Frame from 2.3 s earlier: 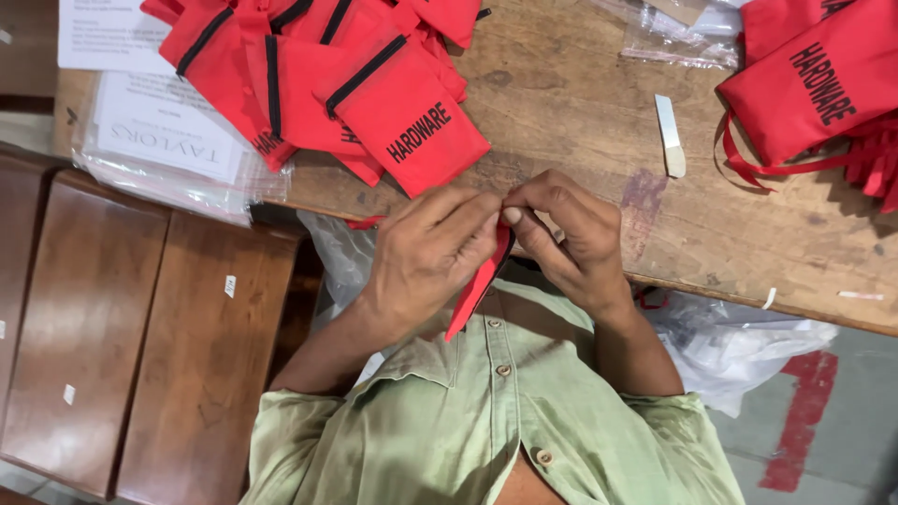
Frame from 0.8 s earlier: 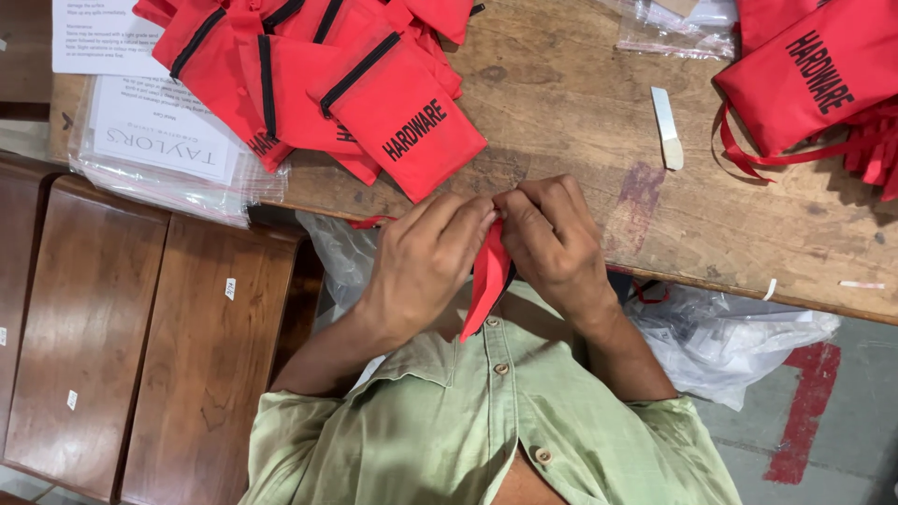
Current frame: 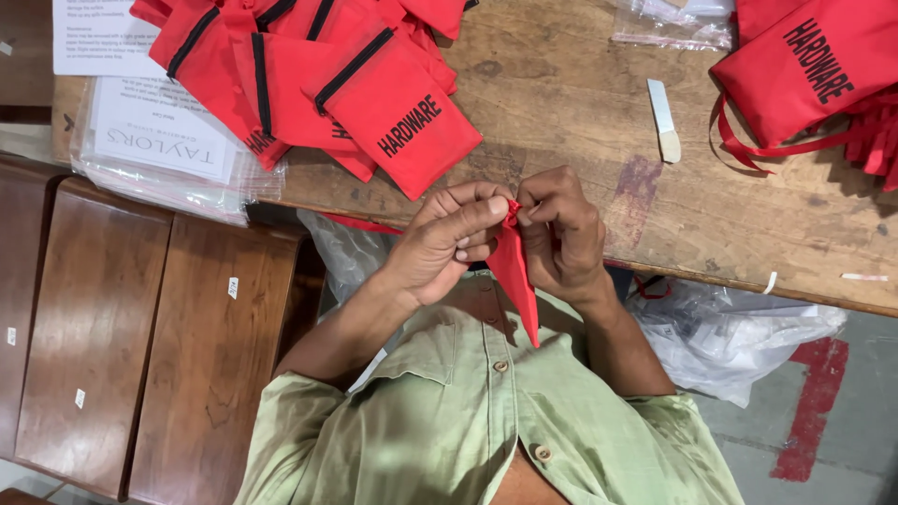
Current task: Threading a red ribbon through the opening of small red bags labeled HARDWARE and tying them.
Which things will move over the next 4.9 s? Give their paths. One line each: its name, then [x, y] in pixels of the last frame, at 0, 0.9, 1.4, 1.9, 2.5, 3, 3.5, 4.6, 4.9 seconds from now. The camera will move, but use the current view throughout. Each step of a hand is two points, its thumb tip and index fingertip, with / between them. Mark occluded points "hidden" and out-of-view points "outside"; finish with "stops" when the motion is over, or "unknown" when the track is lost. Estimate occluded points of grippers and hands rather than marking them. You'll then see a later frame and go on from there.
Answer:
red HARDWARE zipper bag: [515, 275] [502, 275] [478, 275] [491, 175] [519, 64] stops
small blade with taped handle: [662, 121] [662, 121] [662, 121] [662, 121] [650, 100] [665, 108] [673, 109] [472, 276] [511, 265]
long red ribbon: [362, 224] [348, 223] [354, 226] [429, 226] [452, 193] [418, 220] [457, 217] [474, 256] [479, 222]
left hand: [493, 206]/[504, 209] [487, 208]/[500, 209] [484, 195]/[492, 195] [482, 217]/[476, 204] [448, 205]/[448, 205] [409, 238]/[408, 227] [445, 235]/[458, 235] [445, 271]/[473, 211] [476, 246]/[482, 237]
right hand: [514, 205]/[536, 207] [518, 206]/[525, 200] [523, 238]/[518, 239] [562, 171]/[530, 131] [621, 152]/[646, 126] [653, 149]/[673, 140] [685, 149]/[687, 145] [480, 286]/[477, 280] [517, 269]/[516, 267]

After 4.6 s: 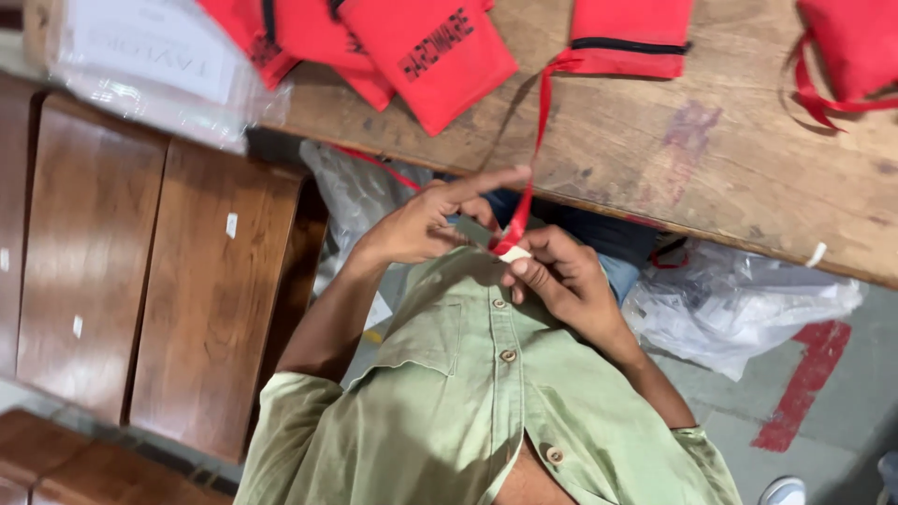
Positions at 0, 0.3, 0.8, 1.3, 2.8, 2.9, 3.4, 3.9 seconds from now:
red HARDWARE zipper bag: [427, 45] [427, 45] [427, 45] [427, 45] [427, 45] [427, 45] [388, 52] outside
small blade with taped handle: [511, 252] [552, 240] [601, 208] [640, 160] [653, 183] stops
long red ribbon: [514, 229] [521, 188] [533, 192] [315, 126] [382, 157] [379, 153] [369, 172] [406, 134]
left hand: [479, 243]/[518, 176] [517, 217]/[523, 205] [502, 186]/[505, 189] [305, 170]/[280, 118] [365, 167]/[358, 132] [363, 162]/[359, 130] [353, 185]/[354, 157] [362, 136]/[365, 109]
right hand: [517, 262]/[513, 255] [559, 245]/[557, 241] [627, 205]/[625, 200] [688, 176]/[696, 163] outside outside [426, 64]/outside [473, 166]/[464, 152]

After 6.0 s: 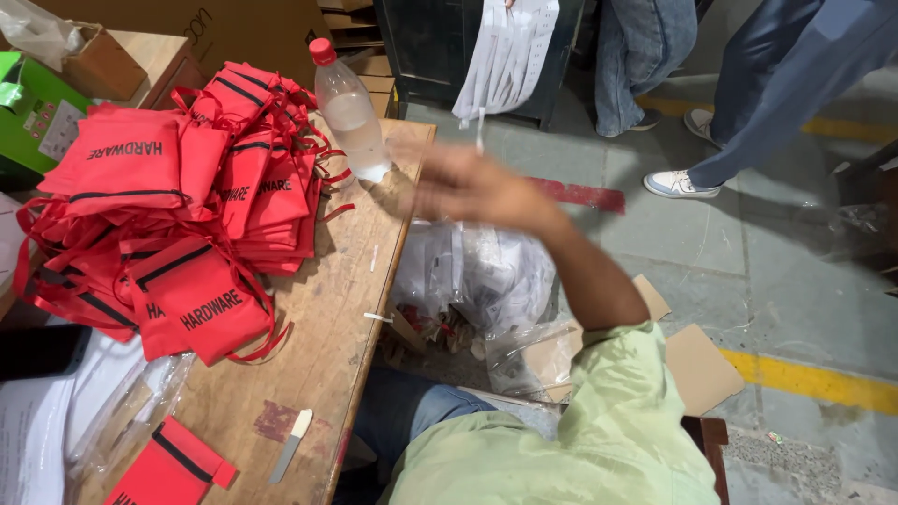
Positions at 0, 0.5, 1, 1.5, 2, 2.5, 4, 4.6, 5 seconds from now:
red HARDWARE zipper bag: [161, 474] [161, 474] [161, 474] [161, 474] [161, 474] [143, 462] [248, 465] [261, 453] [261, 455]
long red ribbon: hidden [292, 504] [316, 465] [296, 469] [330, 483] [316, 470] [373, 471] [364, 470] [365, 469]
right hand: [409, 202]/[394, 151] outside [320, 496]/[325, 504] [311, 485]/[327, 504] [316, 431]/[321, 438] [305, 419]/[301, 423] [355, 416]/[363, 424] [354, 430]/[366, 439] [354, 430]/[369, 438]

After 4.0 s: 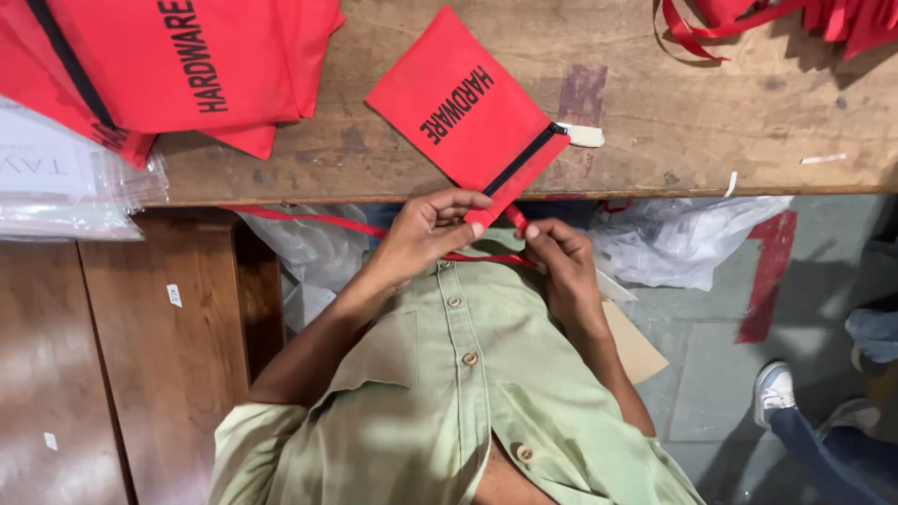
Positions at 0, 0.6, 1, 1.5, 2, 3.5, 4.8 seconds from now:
left hand: [479, 231]/[488, 206] [473, 219]/[478, 199] [475, 222]/[477, 203] [476, 217]/[479, 206] [473, 214]/[476, 201] [491, 225]/[489, 202] [475, 205]/[473, 195]
right hand: [534, 225]/[522, 233] [521, 230]/[511, 243] [519, 228]/[512, 246] [517, 228]/[511, 246] [512, 220]/[504, 236] [513, 228]/[504, 222] [510, 227]/[501, 230]

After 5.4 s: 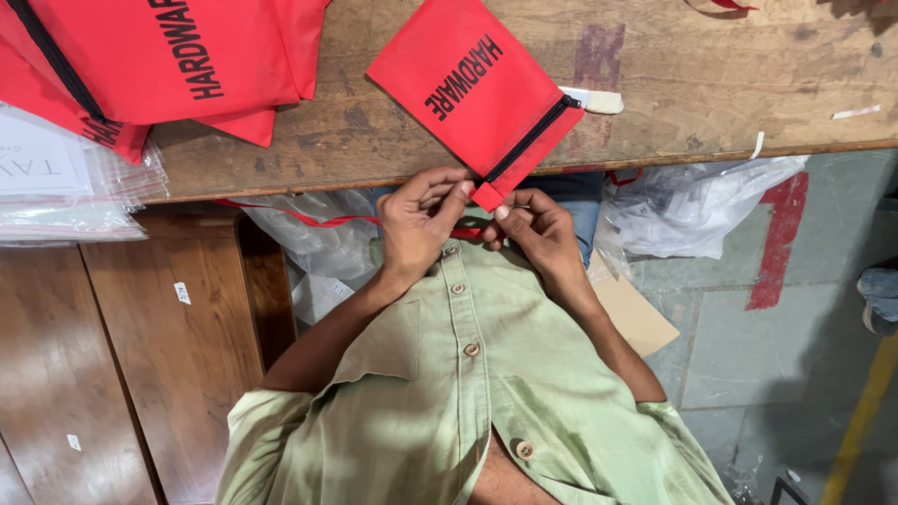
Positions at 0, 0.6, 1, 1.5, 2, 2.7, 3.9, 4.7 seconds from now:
red HARDWARE zipper bag: [474, 93] [463, 85] [444, 84] [435, 63] [339, 136] [272, 86] [365, 195] [338, 196]
long red ribbon: [469, 231] [332, 207] [307, 240] [438, 215] [350, 177] [290, 210] [328, 164] [318, 157]
left hand: [464, 186]/[461, 172] [466, 199]/[449, 176] [446, 192]/[443, 167] [431, 217]/[444, 217] [339, 204]/[342, 169] [289, 256]/[299, 215] [295, 194]/[270, 162] [293, 162]/[325, 147]
right hand: [505, 209]/[493, 207] [473, 202]/[470, 179] [452, 183]/[446, 179] [434, 162]/[430, 141] [398, 187]/[399, 186] [342, 218]/[346, 205] [355, 127]/[345, 120] [314, 160]/[295, 139]

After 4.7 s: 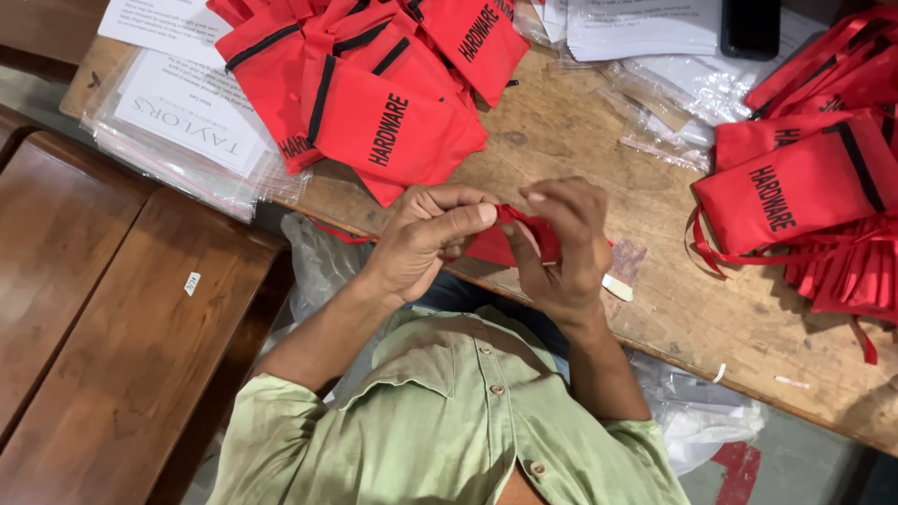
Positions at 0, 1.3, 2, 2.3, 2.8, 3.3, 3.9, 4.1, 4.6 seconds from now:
red HARDWARE zipper bag: [502, 241] [510, 195] [522, 241] [512, 244] [481, 249] [479, 247] [585, 87] [602, 119] hidden
small blade with taped handle: [617, 288] [617, 288] [617, 288] [617, 288] [617, 288] [617, 288] [617, 288] [617, 288] [624, 232]
long red ribbon: [505, 215] [366, 233] [377, 222] [376, 222] [518, 212] [524, 206] [511, 190] [488, 206] [506, 233]
left hand: [480, 212]/[496, 214] [509, 238]/[511, 216] [506, 226]/[527, 199] [513, 213]/[520, 194] [502, 209]/[517, 214] [496, 202]/[493, 206] [487, 212]/[485, 201] [473, 222]/[470, 215] [489, 245]/[494, 248]
right hand: [500, 216]/[534, 196] [550, 231]/[527, 208] [530, 205]/[521, 200] [521, 234]/[522, 182] [514, 230]/[541, 214] [552, 207]/[563, 208] [646, 90]/[642, 72] [633, 156]/[626, 131] [623, 273]/[632, 259]

